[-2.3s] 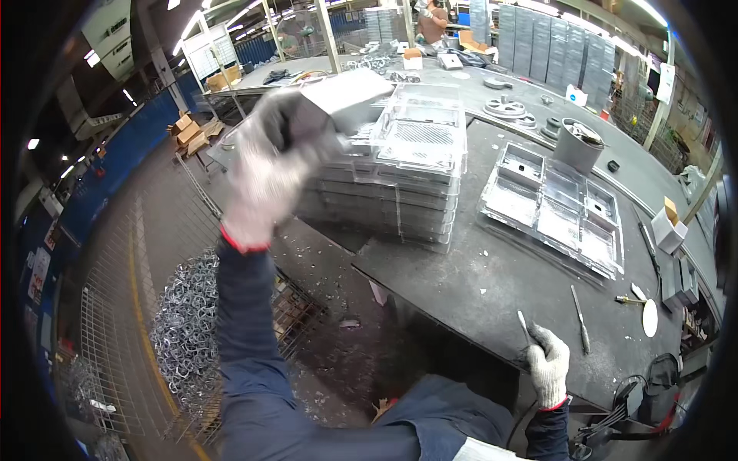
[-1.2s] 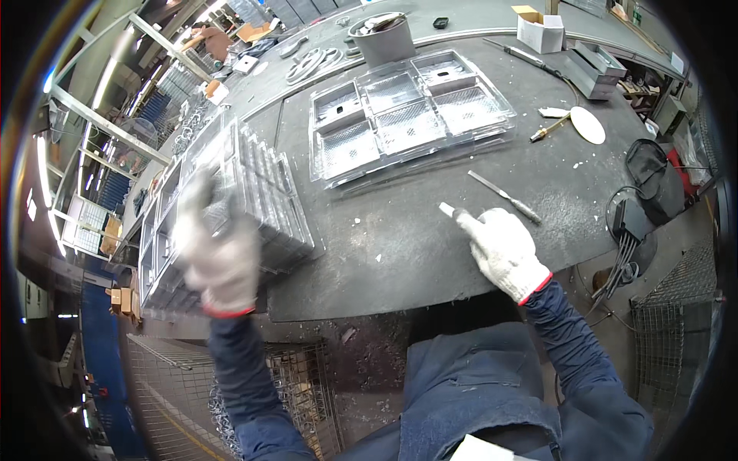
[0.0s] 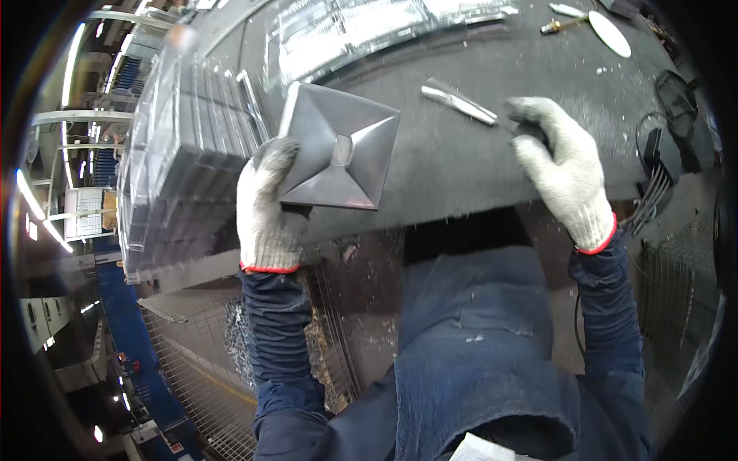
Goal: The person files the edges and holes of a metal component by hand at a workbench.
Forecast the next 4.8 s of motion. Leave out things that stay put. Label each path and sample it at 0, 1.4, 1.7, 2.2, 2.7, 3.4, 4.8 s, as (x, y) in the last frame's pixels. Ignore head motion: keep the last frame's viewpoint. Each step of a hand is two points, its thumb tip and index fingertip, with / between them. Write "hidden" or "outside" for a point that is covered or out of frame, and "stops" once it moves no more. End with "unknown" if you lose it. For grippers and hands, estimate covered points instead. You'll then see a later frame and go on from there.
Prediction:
square pyramid-shaped metal cover: (339, 148) (378, 143) (380, 146) (370, 147) (387, 147) (351, 147) (370, 145)
flat metal file with handle: (464, 100) (417, 164) (406, 159) (444, 181) (455, 62) (374, 40) (406, 159)
left hand: (280, 146)/(289, 140) (380, 117)/(366, 96) (382, 121)/(368, 94) (386, 133)/(355, 104) (389, 211)/(352, 158) (376, 185)/(330, 159) (383, 185)/(350, 166)
right hand: (522, 139)/(513, 112) (442, 191)/(427, 166) (434, 194)/(424, 175) (472, 196)/(455, 177) (454, 81)/(444, 74) (391, 70)/(394, 55) (423, 184)/(414, 168)

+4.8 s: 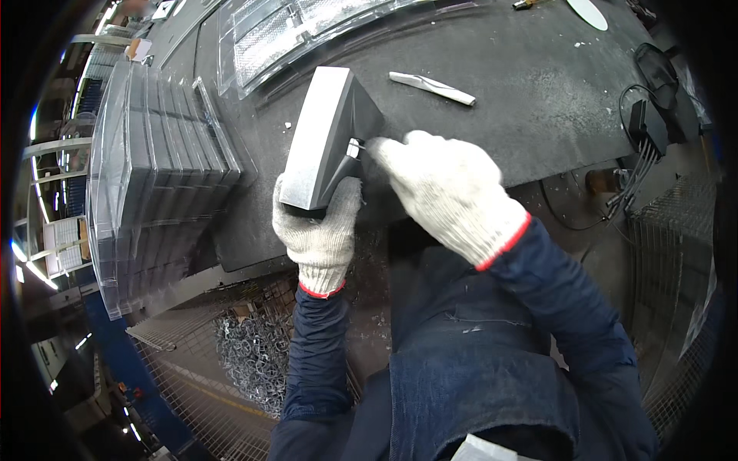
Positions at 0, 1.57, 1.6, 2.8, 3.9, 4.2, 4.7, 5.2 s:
square pyramid-shaped metal cover: (331, 138) (332, 135) (333, 139) (336, 132) (361, 126) (362, 123) (354, 129) (343, 121)
flat metal file with handle: (371, 149) (465, 26) stops
white-wrapped deburring blade: (432, 88) (359, 152) (364, 157) (375, 163) (378, 133) (378, 128) (366, 142) (372, 137)
left hand: (350, 181)/(311, 164) (350, 181)/(311, 165) (351, 184)/(312, 168) (356, 178)/(312, 158) (368, 83)/(350, 51) (368, 84)/(360, 56) (367, 84)/(357, 45) (342, 147)/(286, 120)
right hand: (394, 173)/(382, 157) (377, 175)/(370, 155) (385, 181)/(378, 160) (405, 186)/(384, 164) (394, 154)/(392, 139) (396, 164)/(391, 146) (397, 164)/(388, 152) (399, 152)/(394, 138)

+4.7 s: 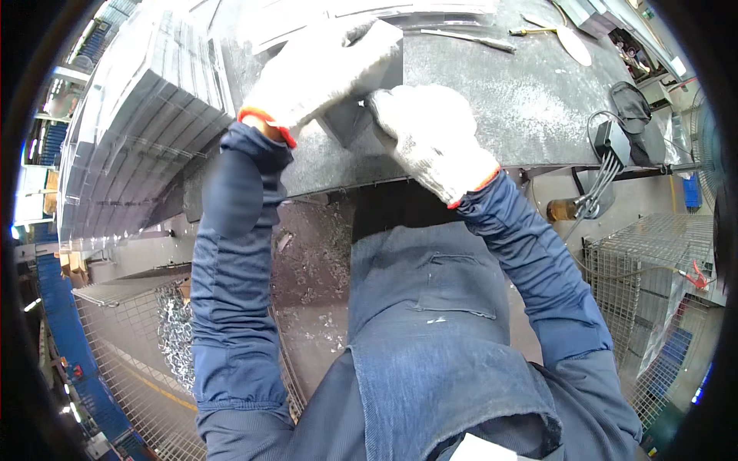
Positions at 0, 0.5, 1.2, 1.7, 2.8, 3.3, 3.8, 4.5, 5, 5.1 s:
square pyramid-shaped metal cover: (357, 95) (350, 85) (343, 120) (343, 118) (317, 117) (342, 114) (341, 114) (331, 110) (322, 100) (315, 106)
white-wrapped deburring blade: (367, 104) (373, 101) (358, 155) (344, 135) (350, 146) (349, 142) (352, 126) (351, 116) (343, 102) (337, 116)
left hand: (380, 57)/(378, 29) (344, 106)/(301, 73) (331, 106)/(323, 66) (338, 109)/(328, 69) (311, 153)/(273, 118) (354, 76)/(338, 58) (358, 94)/(348, 51) (330, 82)/(355, 47) (291, 91)/(285, 66) (276, 94)/(275, 86)
right hand: (388, 129)/(383, 117) (392, 120)/(390, 107) (378, 171)/(379, 165) (358, 164)/(355, 147) (381, 180)/(359, 145) (373, 157)/(363, 141) (375, 147)/(366, 129) (374, 132)/(372, 120) (357, 129)/(346, 107) (352, 156)/(338, 133)

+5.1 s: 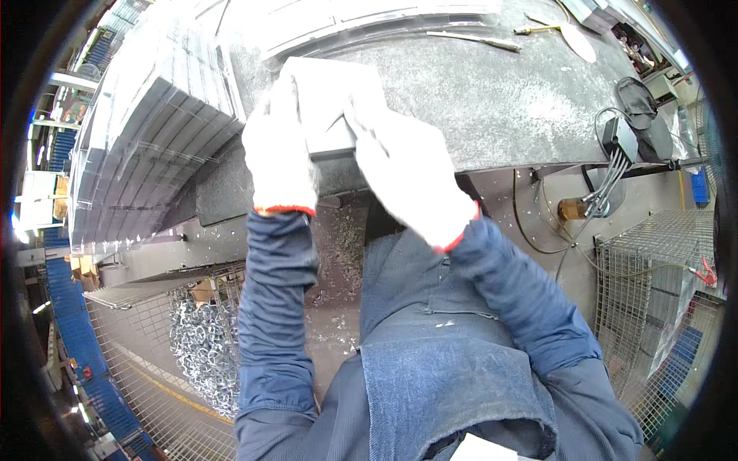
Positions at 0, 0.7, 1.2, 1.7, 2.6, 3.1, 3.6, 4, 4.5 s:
square pyramid-shaped metal cover: (329, 106) (325, 125) (329, 123) (349, 143) (362, 122) (373, 119) (371, 125) (355, 123) (297, 114)
white-wrapped deburring blade: (352, 115) (359, 130) (357, 146) (365, 66) (361, 114) (376, 104) (414, 116) (396, 147) (441, 150)
left hand: (289, 93)/(287, 85) (271, 120)/(268, 117) (271, 110)/(272, 113) (276, 85)/(294, 80) (375, 71)/(375, 68) (395, 72)/(392, 68) (385, 78)/(389, 72) (364, 73)/(366, 70) (283, 117)/(277, 95)
right hand: (367, 156)/(353, 133) (388, 163)/(376, 134) (389, 168)/(371, 145) (384, 91)/(376, 65) (407, 141)/(376, 112) (417, 129)/(391, 107) (447, 132)/(421, 109) (438, 162)/(409, 138) (478, 164)/(449, 147)

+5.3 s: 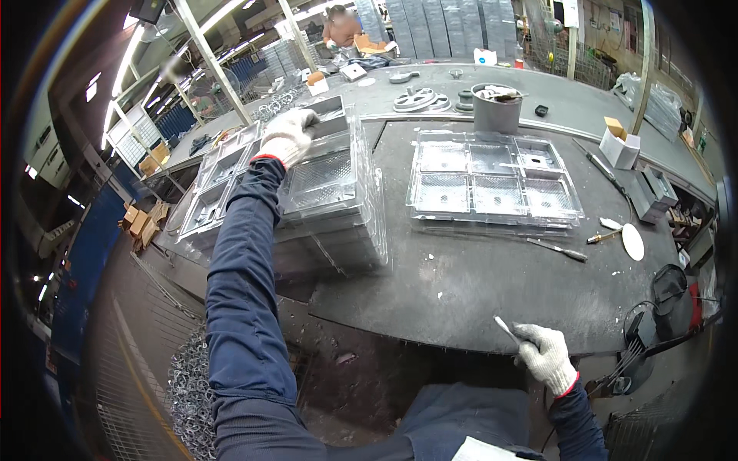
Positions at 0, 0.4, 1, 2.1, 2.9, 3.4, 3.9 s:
square pyramid-shaped metal cover: (491, 154) (491, 154) (494, 158) (465, 291) (424, 301) (442, 301) (444, 302)
flat metal file with handle: (556, 248) (556, 248) (556, 248) (558, 247) (480, 341) (465, 324) (456, 333)
white-wrapped deburring blade: (510, 333) (502, 319) (551, 293) (552, 283) stops
left hand: (317, 128)/(319, 121) (304, 130)/(315, 127) (521, 151)/(500, 147) (449, 274)/(478, 260) (434, 316)/(417, 268) (444, 315)/(438, 267) (442, 320)/(446, 272)
right hand: (525, 344)/(515, 328) (516, 340)/(509, 320) (557, 323)/(560, 296) (570, 251)/(570, 246) (495, 363)/(493, 339) (482, 349)/(478, 327) (478, 357)/(474, 336)

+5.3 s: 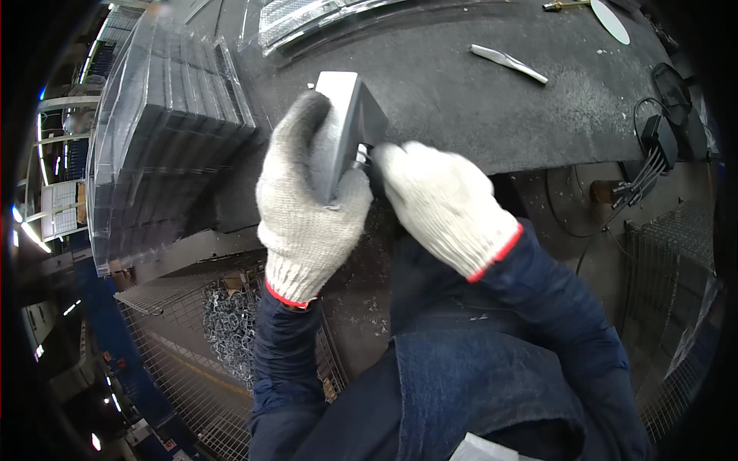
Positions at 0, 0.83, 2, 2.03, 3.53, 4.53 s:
square pyramid-shaped metal cover: (346, 133) (342, 122) (341, 123) (343, 125) (350, 104) (351, 106)
flat metal file with handle: (371, 159) (381, 139) (390, 161) (386, 159) (472, 89) (472, 89)
white-wrapped deburring blade: (510, 63) (510, 63) (510, 63) (510, 63) (390, 116) (391, 125)
left hand: (344, 171)/(315, 101) (336, 178)/(300, 129) (346, 161)/(303, 149) (347, 161)/(303, 151) (366, 141)/(313, 137) (366, 145)/(314, 133)
right hand: (401, 184)/(400, 171) (406, 160)/(399, 135) (424, 191)/(417, 169) (421, 186)/(414, 165) (405, 132)/(396, 116) (414, 144)/(410, 123)

